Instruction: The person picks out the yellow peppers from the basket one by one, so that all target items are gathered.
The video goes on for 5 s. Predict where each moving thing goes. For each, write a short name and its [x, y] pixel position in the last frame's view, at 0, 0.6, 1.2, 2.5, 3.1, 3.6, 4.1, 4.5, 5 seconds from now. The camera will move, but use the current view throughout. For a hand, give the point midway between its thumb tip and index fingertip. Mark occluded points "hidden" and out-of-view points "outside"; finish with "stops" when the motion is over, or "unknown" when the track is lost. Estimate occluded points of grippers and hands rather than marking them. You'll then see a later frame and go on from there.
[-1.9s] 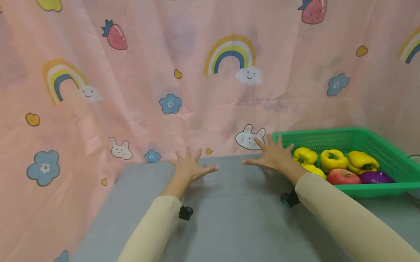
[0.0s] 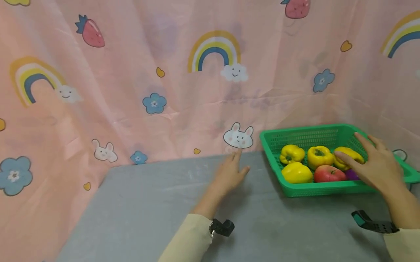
green plastic basket: [330, 159] [330, 159] [329, 158] [307, 156] [286, 156] [284, 155] [265, 152] [248, 154] [242, 154]
yellow bell pepper: [297, 174] [297, 174] [296, 172] [276, 171] [254, 172] [254, 172] [235, 169] [219, 169] [214, 170]
yellow bell pepper: [292, 154] [292, 154] [291, 153] [273, 150] [254, 151] [254, 151] [238, 149] [225, 150] [220, 150]
left hand: [251, 155] [275, 153] [282, 157] [262, 157] [240, 162] [236, 161] [217, 159] [202, 159] [196, 160]
right hand: [352, 142] [368, 146] [378, 150] [373, 148] unknown

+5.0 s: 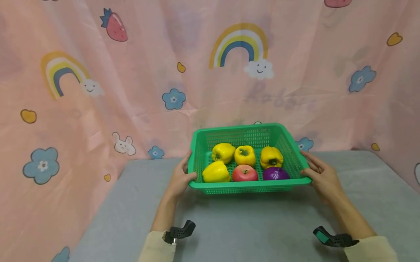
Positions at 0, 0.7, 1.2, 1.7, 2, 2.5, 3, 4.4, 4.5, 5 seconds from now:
yellow bell pepper: [216, 173] [213, 177] [214, 176] [214, 176] [214, 176] [214, 176] [215, 174] [209, 165] [207, 164] [207, 160]
left hand: [199, 162] [197, 165] [206, 161] [224, 160] [230, 163] [231, 166] [229, 171] [220, 159] [218, 157] [215, 152]

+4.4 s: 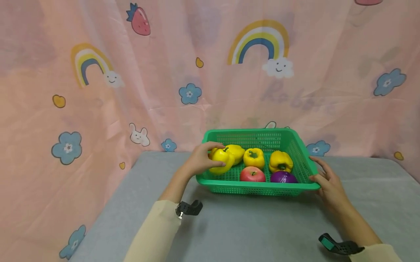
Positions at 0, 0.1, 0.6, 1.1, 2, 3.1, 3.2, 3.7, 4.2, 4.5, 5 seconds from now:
yellow bell pepper: [220, 160] [219, 160] [220, 156] [211, 148] [182, 149] [190, 154] stops
left hand: [231, 155] [230, 154] [227, 148] [217, 143] [187, 144] [195, 151] [195, 152] [195, 154] [195, 154] [195, 154] [193, 151]

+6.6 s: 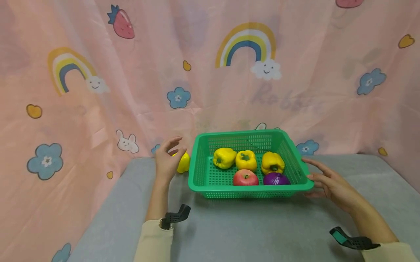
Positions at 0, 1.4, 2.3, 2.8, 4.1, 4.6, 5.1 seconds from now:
left hand: [191, 142] [231, 145] [236, 153] [235, 155] [234, 158] [232, 151] [228, 152]

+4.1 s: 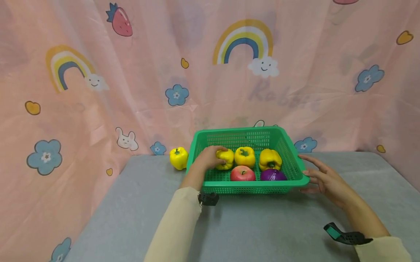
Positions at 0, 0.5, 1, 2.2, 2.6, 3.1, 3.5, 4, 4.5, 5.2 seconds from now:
yellow bell pepper: [224, 159] [225, 157] [223, 156] [225, 157] [225, 156] [219, 148] [206, 147] [186, 145] [181, 149] [179, 149]
left hand: [233, 155] [230, 148] [226, 149] [234, 152] [233, 151] [228, 145] [214, 143] [193, 142] [186, 145] [185, 144]

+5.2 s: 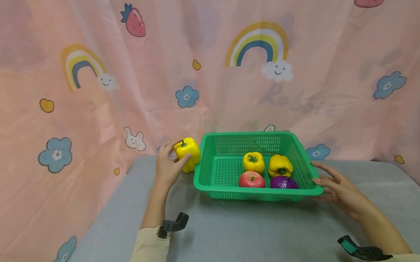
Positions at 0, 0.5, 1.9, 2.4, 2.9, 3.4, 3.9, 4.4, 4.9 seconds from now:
yellow bell pepper: [187, 151] [182, 151] [166, 158] [167, 162] stops
left hand: [194, 146] [188, 146] [172, 153] [173, 156] [174, 158] [175, 159] [175, 159] [174, 158] [174, 154]

